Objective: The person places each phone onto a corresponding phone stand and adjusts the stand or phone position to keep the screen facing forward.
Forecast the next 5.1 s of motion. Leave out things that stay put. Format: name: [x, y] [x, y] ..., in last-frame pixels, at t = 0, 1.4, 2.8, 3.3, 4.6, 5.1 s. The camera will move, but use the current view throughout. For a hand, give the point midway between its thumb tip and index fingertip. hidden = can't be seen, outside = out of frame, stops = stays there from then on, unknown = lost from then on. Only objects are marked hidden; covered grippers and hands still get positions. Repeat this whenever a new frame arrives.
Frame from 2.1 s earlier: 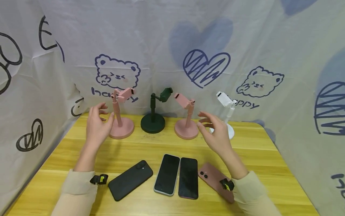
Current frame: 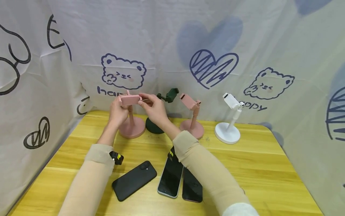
black-cased phone: [134, 181] [134, 181] [134, 181] [134, 181] [138, 183] [148, 172]
left hand: [128, 103] [132, 103] [133, 98] stops
right hand: [140, 98] [131, 99] [144, 109] [148, 136] [147, 176] [153, 167]

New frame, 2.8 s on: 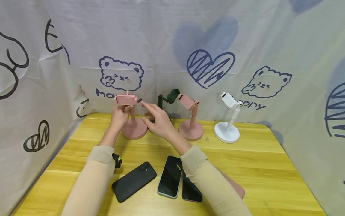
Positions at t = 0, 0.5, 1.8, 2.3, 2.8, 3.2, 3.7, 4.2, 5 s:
black-cased phone: [134, 181] [134, 181] [137, 184] [147, 173] [160, 156] [165, 145] [172, 138] [173, 139] [169, 136]
left hand: [131, 99] [133, 104] [133, 102] [132, 101] [128, 106] [128, 113] [161, 131] [168, 139] [164, 136]
right hand: [142, 110] [147, 137] [147, 177] [152, 168] [164, 153] [171, 144] [177, 139] [178, 138] [180, 135]

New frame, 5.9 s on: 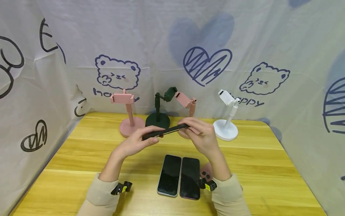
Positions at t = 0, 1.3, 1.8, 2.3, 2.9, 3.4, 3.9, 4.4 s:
black-cased phone: [165, 131] [166, 123] [167, 123] [163, 118] [151, 90] [136, 77] [130, 77] [126, 79]
left hand: [162, 134] [158, 126] [159, 125] [149, 121] [108, 98] [115, 96] stops
right hand: [179, 127] [178, 119] [172, 121] [167, 116] [157, 90] [143, 76] [136, 75] [132, 79]

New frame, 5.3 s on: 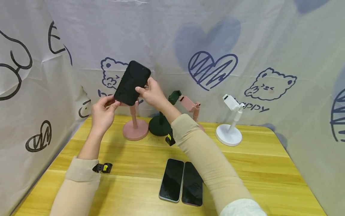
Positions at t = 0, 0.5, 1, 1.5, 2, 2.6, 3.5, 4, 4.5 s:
black-cased phone: [132, 83] [132, 83] [132, 84] [131, 84] [128, 86] [124, 89] [123, 89] [125, 95] [124, 97]
right hand: [138, 85] [138, 86] [138, 87] [137, 87] [134, 88] [131, 87] [133, 85] [134, 91] [133, 92]

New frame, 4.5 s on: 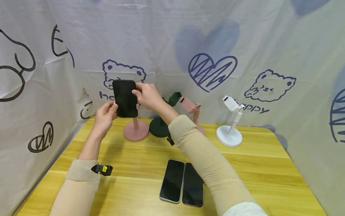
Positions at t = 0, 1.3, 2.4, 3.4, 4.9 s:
pink phone stand: [135, 120] [137, 121] [128, 124] stops
left hand: [120, 103] [120, 102] [119, 103] [116, 101] [156, 108]
right hand: [134, 93] [135, 96] [161, 106] [168, 103] [162, 112]

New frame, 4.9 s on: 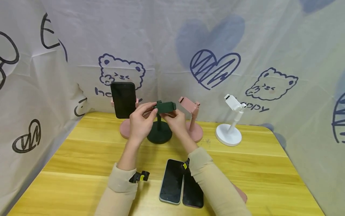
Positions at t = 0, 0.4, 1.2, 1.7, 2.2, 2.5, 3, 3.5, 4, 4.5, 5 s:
phone with pale blue edges: [172, 181] [172, 181] [172, 181] [172, 181] [172, 181] [172, 181] [172, 181] [172, 183] [172, 184] [173, 180] [175, 168]
right hand: [162, 111] [159, 111] [159, 111] [160, 112] [164, 117] [167, 127] [164, 155] [164, 168] [163, 169] [168, 167] [172, 156]

